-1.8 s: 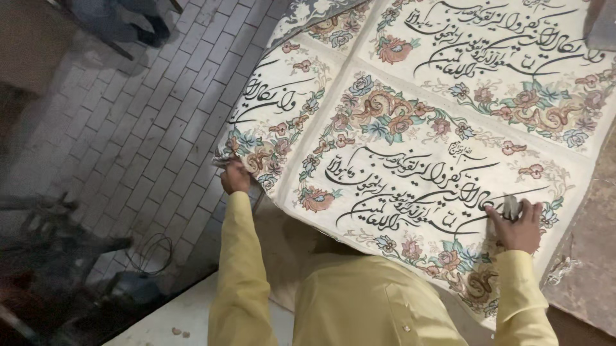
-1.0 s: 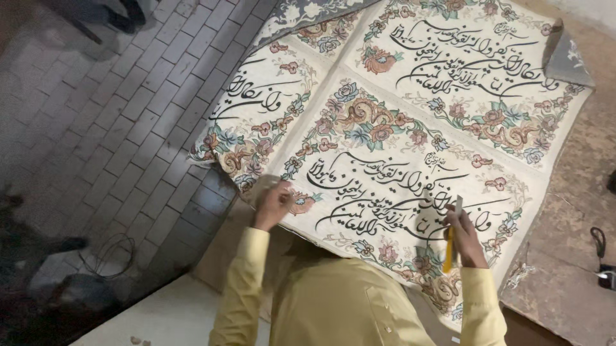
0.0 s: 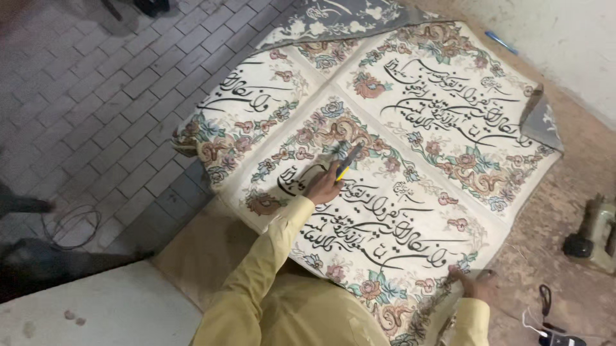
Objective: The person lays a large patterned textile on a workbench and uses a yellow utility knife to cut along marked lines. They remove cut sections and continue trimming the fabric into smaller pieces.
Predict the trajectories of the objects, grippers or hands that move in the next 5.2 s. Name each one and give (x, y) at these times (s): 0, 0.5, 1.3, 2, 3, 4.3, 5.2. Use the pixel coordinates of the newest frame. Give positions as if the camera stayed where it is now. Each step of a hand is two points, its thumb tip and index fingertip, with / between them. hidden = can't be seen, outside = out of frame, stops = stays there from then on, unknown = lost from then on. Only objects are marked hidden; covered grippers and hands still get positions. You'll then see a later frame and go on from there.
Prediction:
cream floral calligraphy textile: (371, 149) (373, 154) (373, 150) (383, 158) (383, 159) (382, 159) (373, 158)
yellow utility knife: (346, 167) (355, 185) (423, 181) (471, 205) (471, 216) (453, 201) (443, 196)
left hand: (342, 182)/(336, 159) (354, 205)/(350, 177) (410, 185)/(423, 178) (496, 228)/(497, 227) (494, 236)/(488, 236) (475, 223)/(467, 224) (470, 215)/(468, 213)
right hand: (450, 267)/(488, 268) (464, 273)/(475, 272) (495, 225)/(510, 210) (493, 238)/(497, 216) (500, 237)/(504, 220) (504, 238)/(509, 220) (481, 228)/(493, 205)

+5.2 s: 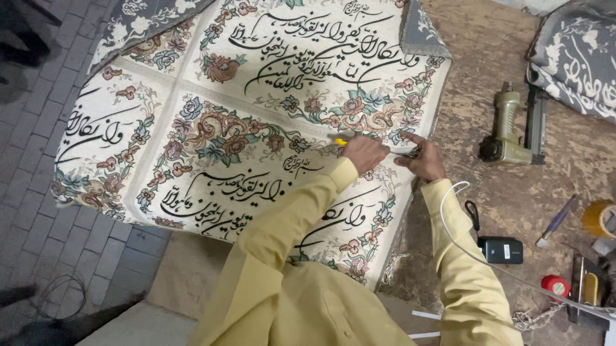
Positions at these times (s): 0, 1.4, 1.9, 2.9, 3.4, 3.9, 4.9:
cream floral calligraphy textile: (252, 139) (249, 132) (261, 127) (264, 136) (272, 134) (268, 145) (271, 135)
yellow utility knife: (350, 144) (276, 143) (250, 152) (310, 126) (233, 114) (258, 125) (202, 105)
left hand: (381, 154)/(380, 152) (306, 144)/(321, 129) (282, 149)/(298, 140) (332, 136)/(330, 137) (263, 119)/(281, 109) (290, 134)/(303, 127) (233, 112)/(252, 101)
right hand: (394, 163)/(400, 134) (362, 155)/(374, 123) (352, 145)/(352, 125) (361, 152)/(354, 120) (356, 148)/(360, 119) (318, 138)/(319, 113) (306, 134)/(313, 102)

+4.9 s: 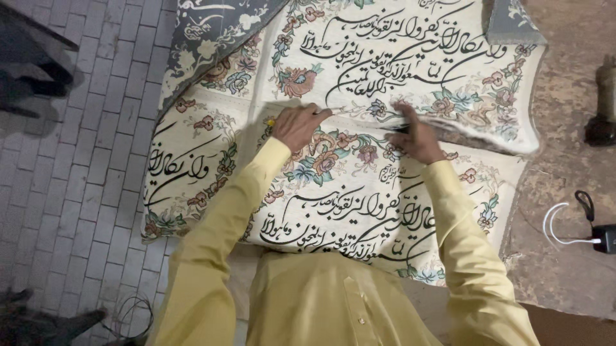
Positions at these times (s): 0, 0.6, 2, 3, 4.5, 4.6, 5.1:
cream floral calligraphy textile: (346, 144) (347, 148) (336, 148) (345, 155) (337, 157) stops
yellow utility knife: (275, 122) (309, 120) (246, 122) (252, 106) (231, 108) (219, 107) (206, 107)
left hand: (308, 125)/(326, 111) (345, 127)/(349, 122) (280, 123)/(294, 112) (285, 112)/(284, 113) (265, 113)/(266, 112) (254, 112)/(256, 110) (245, 111)/(245, 109)
right hand: (386, 139)/(392, 105) (361, 132)/(363, 101) (321, 121)/(329, 90) (323, 124)/(327, 92) (297, 119)/(298, 86) (296, 118)/(296, 85) (297, 116)/(296, 81)

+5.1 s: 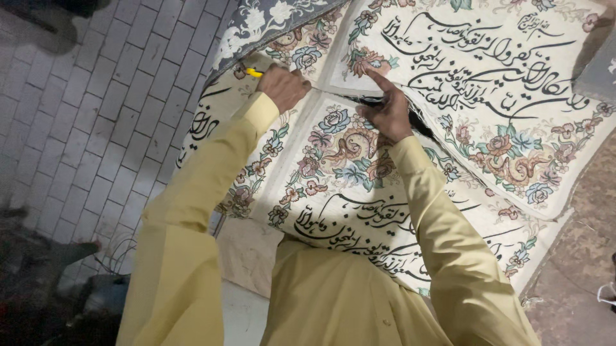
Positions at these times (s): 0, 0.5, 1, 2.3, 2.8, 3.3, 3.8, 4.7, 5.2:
yellow utility knife: (260, 74) (279, 121) (285, 143) (300, 111) (303, 105) (311, 97) (317, 94) (316, 98) (313, 108)
left hand: (300, 88)/(299, 86) (274, 131)/(280, 110) (286, 153)/(286, 130) (295, 126)/(303, 105) (298, 119)/(304, 100) (308, 114)/(313, 97) (319, 104)/(319, 103) (316, 107)/(319, 104) (309, 118)/(313, 115)
right hand: (358, 110)/(367, 72) (334, 129)/(335, 89) (320, 100)/(309, 78) (314, 102)/(310, 83) (318, 103)/(311, 82) (322, 103)/(313, 82) (321, 97)/(314, 80) (322, 95)/(318, 81) (327, 94)/(321, 79)

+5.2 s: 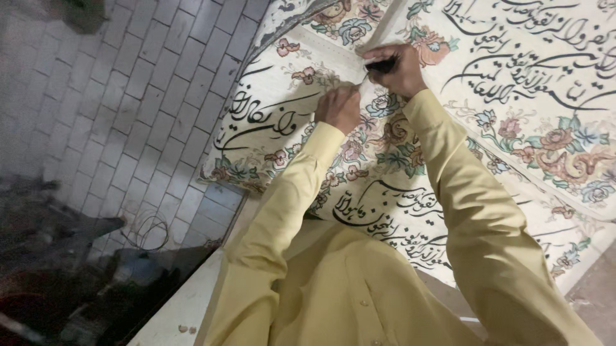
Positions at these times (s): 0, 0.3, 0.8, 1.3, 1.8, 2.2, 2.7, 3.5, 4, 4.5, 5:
yellow utility knife: (354, 88) (347, 89) (349, 92) (348, 95) (338, 111) (328, 125) (326, 125) (337, 113) (315, 151) stops
left hand: (350, 99)/(354, 96) (340, 107)/(348, 86) (347, 112)/(349, 100) (343, 114)/(344, 109) (342, 134)/(337, 122) (320, 147)/(333, 120) (323, 146)/(330, 125) (347, 138)/(338, 125) (313, 169)/(318, 160) (311, 172)/(316, 154) (311, 175)/(317, 156)
right hand: (370, 74)/(366, 57) (370, 80)/(365, 57) (357, 76)/(357, 58) (358, 69)/(360, 57) (360, 69)/(360, 56) (360, 65)/(363, 53) (331, 110)/(332, 94) (355, 118)/(332, 100) (359, 120)/(334, 96) (335, 148)/(318, 116) (335, 146)/(319, 136)

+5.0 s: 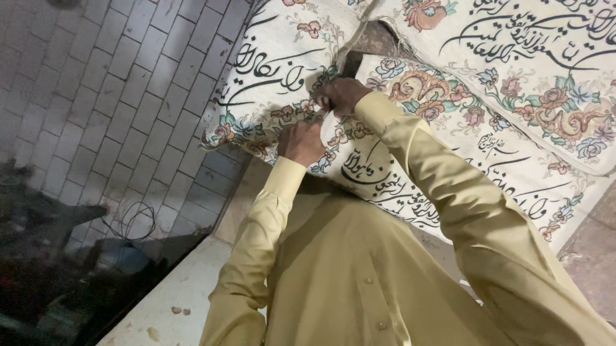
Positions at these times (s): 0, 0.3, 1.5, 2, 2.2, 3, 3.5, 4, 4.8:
cream floral calligraphy textile: (438, 113) (439, 110) (444, 109) (447, 109) (447, 108) (443, 103) (445, 101) (442, 99) (461, 59)
yellow utility knife: (318, 117) (324, 108) (331, 106) (325, 119) (317, 126) (252, 166) (233, 164) (231, 164) (279, 119)
left hand: (315, 138)/(321, 119) (320, 129)/(325, 103) (323, 120)/(325, 122) (319, 131)/(324, 122) (309, 145)/(317, 121) (272, 153)/(255, 153) (261, 158)/(235, 154) (256, 161)/(235, 155) (296, 127)/(278, 112)
right hand: (337, 113)/(320, 103) (345, 107)/(320, 98) (354, 94)/(327, 82) (353, 100)/(323, 89) (349, 95)/(326, 86) (341, 125)/(346, 96) (454, 128)/(497, 99) (427, 89)/(440, 76) outside

